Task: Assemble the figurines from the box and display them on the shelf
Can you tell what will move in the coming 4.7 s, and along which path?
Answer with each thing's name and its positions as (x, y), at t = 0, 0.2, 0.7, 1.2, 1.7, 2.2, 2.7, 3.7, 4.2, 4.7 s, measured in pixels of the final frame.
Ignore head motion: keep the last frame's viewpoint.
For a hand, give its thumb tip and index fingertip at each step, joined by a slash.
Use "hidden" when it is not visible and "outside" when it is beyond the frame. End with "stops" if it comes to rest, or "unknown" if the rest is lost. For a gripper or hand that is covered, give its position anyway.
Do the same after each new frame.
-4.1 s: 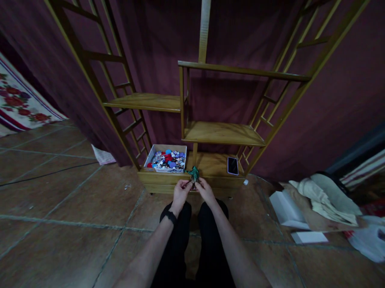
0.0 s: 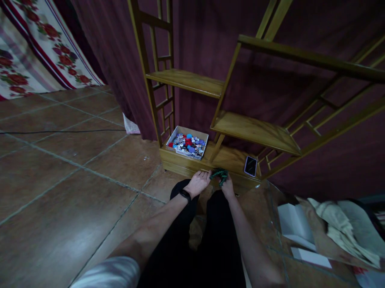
green and black figurine: (221, 176) (222, 177) (222, 177) (219, 169) (219, 163) (236, 162) (252, 153) outside outside outside
left hand: (207, 179)/(212, 172) (208, 180)/(213, 173) (208, 180)/(213, 173) (210, 175)/(210, 172) (215, 173)/(211, 171) (231, 172)/(225, 172) (240, 163)/(235, 163) (318, 118)/(303, 113) outside (376, 31)/(366, 25)
right hand: (218, 177)/(219, 171) (219, 177)/(220, 172) (220, 178)/(221, 172) (218, 176)/(219, 173) (220, 175)/(219, 172) (235, 175)/(233, 171) (248, 169)/(251, 166) (329, 130)/(326, 124) outside (382, 43)/outside

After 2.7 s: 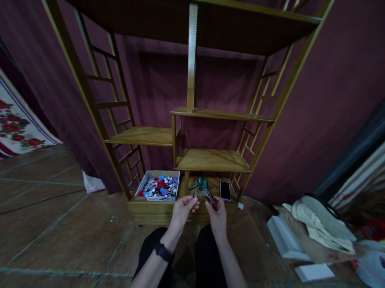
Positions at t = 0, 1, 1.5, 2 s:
green and black figurine: (202, 189) (233, 145) (261, 92) (254, 88)
left hand: (199, 200)/(197, 200) (222, 160)/(217, 157) (247, 111)/(239, 111) (243, 103)/(238, 101)
right hand: (208, 203)/(211, 198) (234, 164)/(235, 158) (256, 115)/(257, 113) (249, 107)/(253, 105)

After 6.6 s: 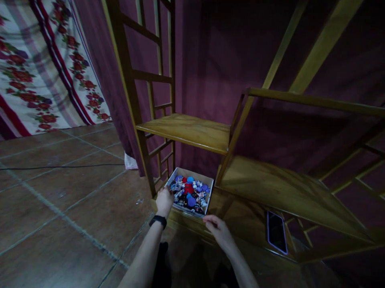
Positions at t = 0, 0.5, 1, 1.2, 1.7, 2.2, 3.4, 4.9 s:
white and silver figurine: hidden hidden (184, 191) (190, 200) (194, 209) stops
left hand: (171, 192)/(170, 189) (172, 191)/(171, 191) (184, 195)/(182, 197) (187, 203)/(186, 203) (193, 215)/(193, 214) (191, 211)/(192, 212) (185, 205)/(186, 206) (182, 212)/(184, 205)
right hand: (206, 223)/(203, 221) (192, 214)/(189, 213) (198, 210)/(195, 208) (200, 211)/(197, 208) (197, 216)/(193, 212) (194, 218)/(190, 218) (199, 214)/(197, 209) (199, 212)/(197, 215)

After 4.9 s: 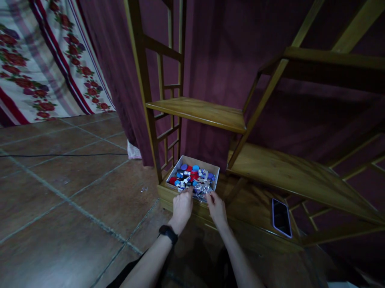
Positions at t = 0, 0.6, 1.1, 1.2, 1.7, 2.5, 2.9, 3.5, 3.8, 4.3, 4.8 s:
white and silver figurine: (202, 190) (205, 200) (224, 247) (227, 252) (228, 254) (213, 241) (212, 238) (217, 235) (214, 234) (213, 235) (219, 234)
left hand: (191, 195)/(193, 189) (191, 209)/(194, 202) (200, 268)/(208, 251) (201, 276)/(209, 259) (203, 280)/(209, 263) (199, 261)/(202, 253) (201, 252)/(201, 247) (222, 282)/(220, 270) (222, 275)/(219, 264) (223, 281)/(218, 272) (215, 263)/(211, 257)
right hand: (208, 196)/(205, 198) (212, 207)/(208, 209) unknown

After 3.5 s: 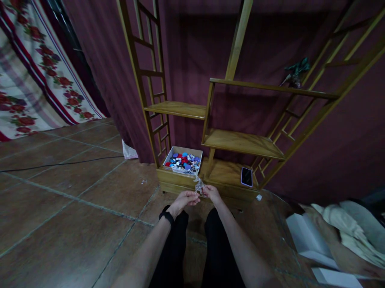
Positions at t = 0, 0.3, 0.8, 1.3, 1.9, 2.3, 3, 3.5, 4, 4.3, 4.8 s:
left hand: (199, 196)/(200, 196) (199, 195)/(199, 194) (200, 197)/(198, 197) (196, 191)/(195, 192) (195, 193)/(194, 192) (193, 191)/(192, 191) (194, 192)/(196, 189) (193, 192)/(195, 187) (191, 192)/(193, 188) stops
right hand: (202, 187)/(202, 190) (200, 189)/(200, 187) (197, 192)/(196, 191) (200, 189)/(200, 188) (199, 191)/(198, 189) (199, 191)/(199, 190) (201, 191)/(200, 192) (201, 192)/(199, 191) (199, 193)/(198, 192) stops

